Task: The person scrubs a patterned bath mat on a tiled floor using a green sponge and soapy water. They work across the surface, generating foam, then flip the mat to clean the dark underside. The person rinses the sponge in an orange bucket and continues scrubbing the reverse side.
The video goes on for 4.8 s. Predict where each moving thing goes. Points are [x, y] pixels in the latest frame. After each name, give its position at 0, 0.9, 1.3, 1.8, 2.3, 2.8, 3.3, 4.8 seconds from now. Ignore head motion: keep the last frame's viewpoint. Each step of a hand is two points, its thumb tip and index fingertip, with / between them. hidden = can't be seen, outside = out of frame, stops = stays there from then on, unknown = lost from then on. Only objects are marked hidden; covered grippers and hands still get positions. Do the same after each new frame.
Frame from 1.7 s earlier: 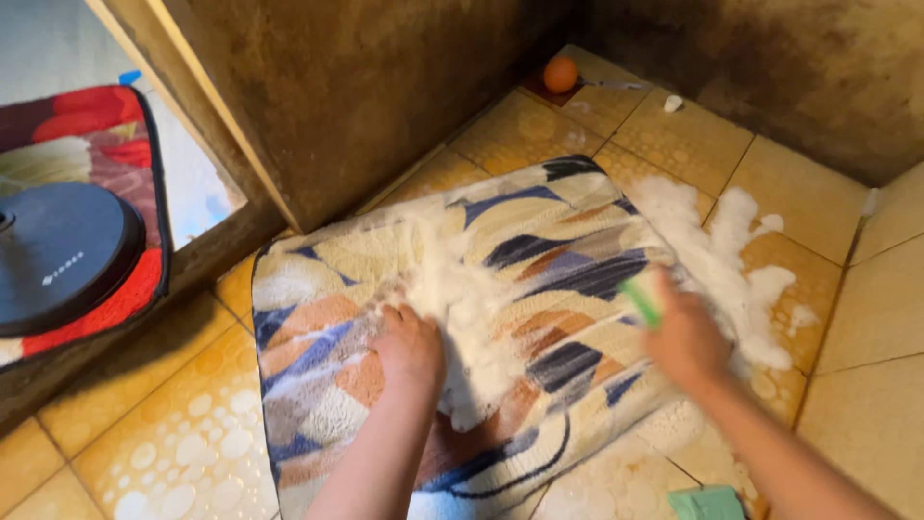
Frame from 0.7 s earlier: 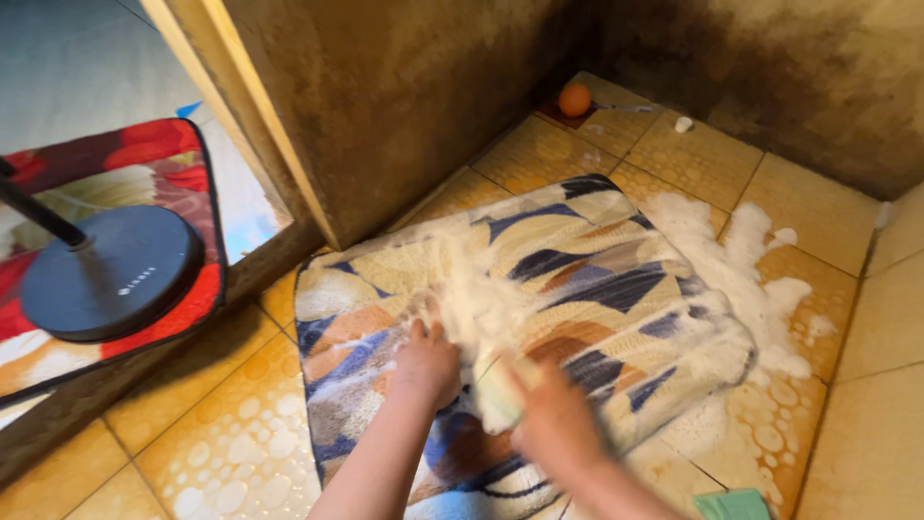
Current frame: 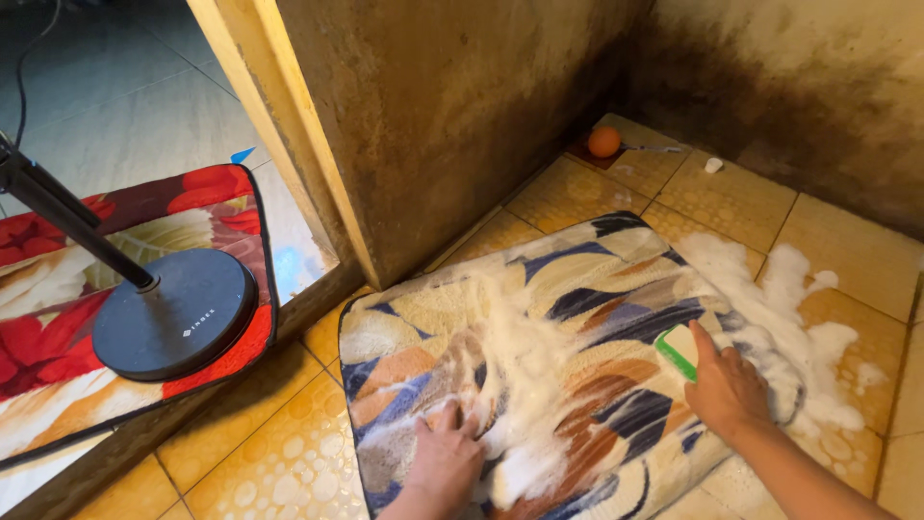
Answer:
green and white scrub brush: [683, 354] [566, 372] [477, 428] [415, 495] [413, 508] outside outside [565, 427]
left hand: [466, 469]/[476, 451] [427, 447]/[429, 432] [396, 456]/[404, 431] [384, 449]/[414, 426] [377, 437]/[410, 406] [410, 475]/[396, 388] [433, 518]/[421, 422] [446, 507]/[445, 426]
right hand: [692, 384]/[697, 321] [558, 405]/[560, 332] [477, 444]/[456, 386] outside/[381, 469] outside/[376, 478] outside outside [563, 473]/[562, 387]

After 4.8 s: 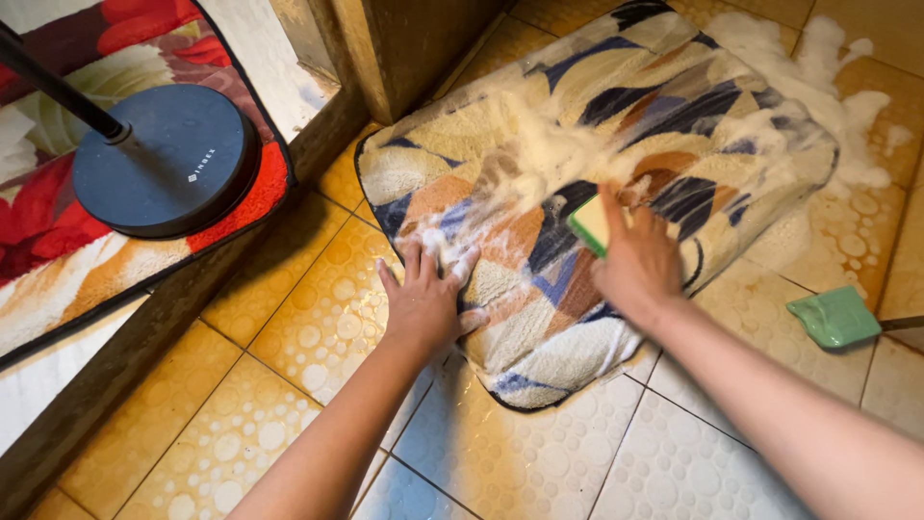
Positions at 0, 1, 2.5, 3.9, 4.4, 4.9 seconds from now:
patterned bath mat with dark underside: [585, 195] [585, 195] [617, 219] [599, 212] stops
green and white scrub brush: [599, 227] [589, 246] [523, 233] [423, 238] [397, 222] [388, 215]
left hand: [485, 317]/[474, 248] [465, 293]/[458, 262] [413, 304]/[424, 274] [407, 295]/[358, 241] [402, 300]/[352, 241] [409, 293]/[339, 238]
right hand: [599, 270]/[595, 189] [587, 283]/[582, 212] [538, 256]/[522, 219] [451, 245]/[406, 201] [421, 229]/[383, 190] [415, 230]/[367, 189]

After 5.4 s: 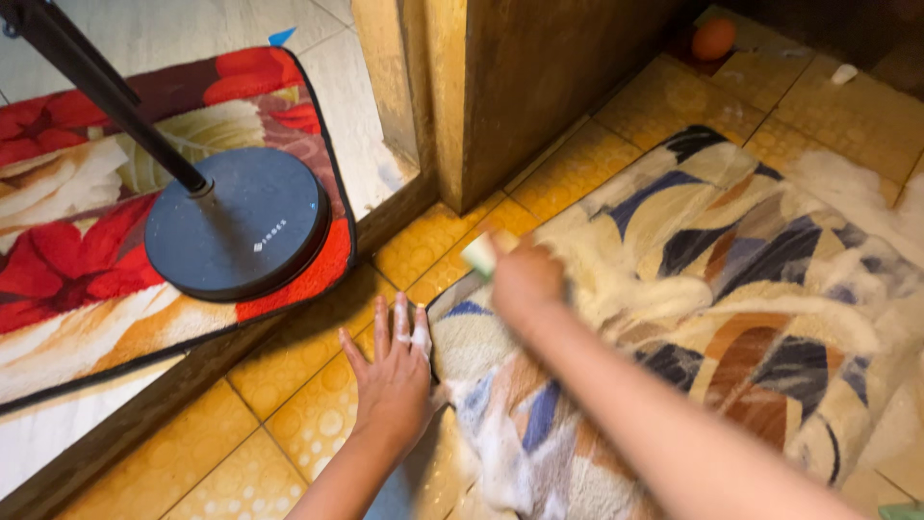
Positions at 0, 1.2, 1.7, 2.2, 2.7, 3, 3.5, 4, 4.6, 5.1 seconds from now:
patterned bath mat with dark underside: [686, 354] [704, 372] [702, 373] [699, 381] [696, 367] stops
green and white scrub brush: [492, 256] [704, 283] [688, 310] [545, 402] [598, 285] [673, 230] [599, 230] [620, 245] [608, 425] [586, 429]
left hand: [425, 385]/[414, 312] [484, 336]/[456, 286] [479, 346]/[474, 348] [489, 422]/[474, 402] [499, 391]/[502, 320] [507, 386]/[498, 327] [531, 369]/[513, 321] [557, 350]/[522, 313] [539, 322]/[560, 284] [538, 360]/[555, 315]
right hand: [505, 286]/[485, 230] [672, 317]/[695, 244] [681, 353]/[690, 287] [565, 412]/[538, 348] [624, 313]/[616, 251] [670, 274]/[674, 205] [611, 260]/[593, 199] [634, 277]/[623, 208] [635, 447]/[572, 369] [617, 459]/[598, 380]

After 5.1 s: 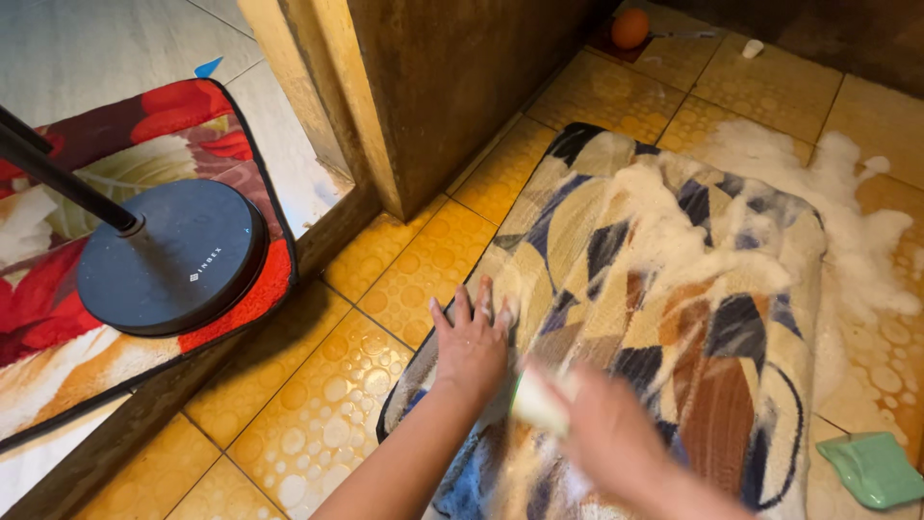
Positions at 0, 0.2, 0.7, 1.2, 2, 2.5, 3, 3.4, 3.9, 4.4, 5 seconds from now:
patterned bath mat with dark underside: [628, 339] [628, 339] [628, 339] [628, 339] [628, 339] [672, 316] [673, 332] [677, 334] [653, 350] [617, 245] [609, 303]
green and white scrub brush: [546, 400] [611, 371] [555, 401] [608, 301] [702, 252] [550, 213] [671, 212] [671, 172] outside outside [788, 282]
left hand: [495, 342]/[507, 297] [490, 356]/[503, 303] [488, 375]/[506, 318] [491, 372]/[513, 332] [497, 362]/[459, 294] [527, 358]/[535, 353] [570, 391]/[568, 394] [512, 381]/[528, 351] [603, 274]/[613, 214] [712, 203]/[733, 141] [656, 450]/[652, 430]
right hand: [577, 424]/[552, 353] [629, 406]/[614, 366] [590, 419]/[555, 355] [621, 339]/[616, 275] [680, 266]/[714, 236] [550, 230]/[541, 207] [659, 227]/[648, 218] [646, 165]/[645, 165] outside outside [765, 289]/[795, 272]

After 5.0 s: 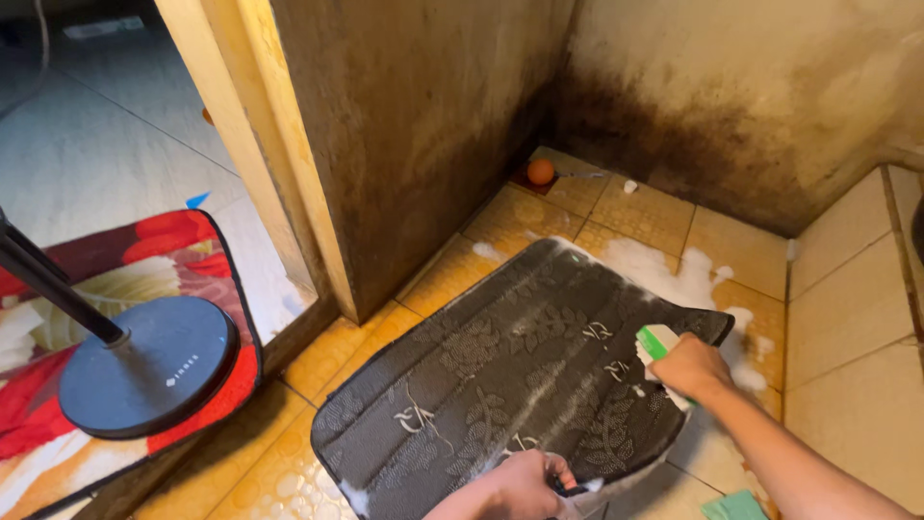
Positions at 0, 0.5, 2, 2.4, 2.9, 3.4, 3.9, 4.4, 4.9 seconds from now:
green and white scrub brush: [666, 361] [645, 396] stops
green soap bar: [735, 507] [735, 507] [735, 507] [735, 507] [735, 507] [735, 507] [735, 507] [735, 507] [665, 502]
orange plastic water dipper: hidden hidden [871, 400] [636, 357] [683, 372] outside outside outside outside
left hand: [571, 512]/[570, 496] [499, 455]/[495, 427] [799, 353]/[802, 366] [541, 377]/[541, 381] [584, 385]/[584, 384] [886, 394]/[889, 390] [923, 414]/outside [696, 416]/[698, 413] [560, 457]/[566, 449]
right hand: [653, 368]/[675, 354] [627, 413]/[670, 382] outside [744, 319]/[744, 321] [830, 346]/[828, 338] outside outside [725, 416]/[727, 414] outside/[658, 480]

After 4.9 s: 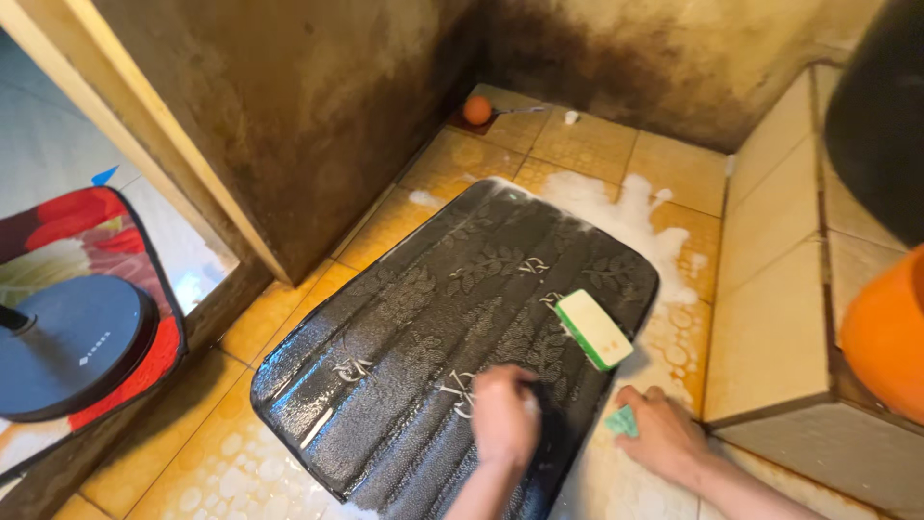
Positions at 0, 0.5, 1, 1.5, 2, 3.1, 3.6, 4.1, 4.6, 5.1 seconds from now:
green soap bar: [627, 422] [412, 399] [421, 345] [420, 307] [407, 337] [405, 268] [484, 248] [527, 265] [556, 252] [553, 229]
left hand: [520, 391]/[526, 383] [359, 369]/[345, 370] [268, 294]/[262, 291] [309, 355]/[300, 339] [389, 213]/[399, 177] [357, 343]/[351, 309] [418, 332]/[348, 294] [395, 324]/[381, 301] [401, 328]/[402, 289] [405, 329]/[408, 290]
right hand: [621, 440]/[620, 403] [414, 415]/[399, 385] [412, 372]/[406, 336] [411, 324]/[414, 289] [397, 360]/[389, 316] [403, 287]/[403, 251] [475, 269]/[478, 241] [511, 290]/[518, 253] [530, 271]/[545, 237] [534, 248]/[554, 209]

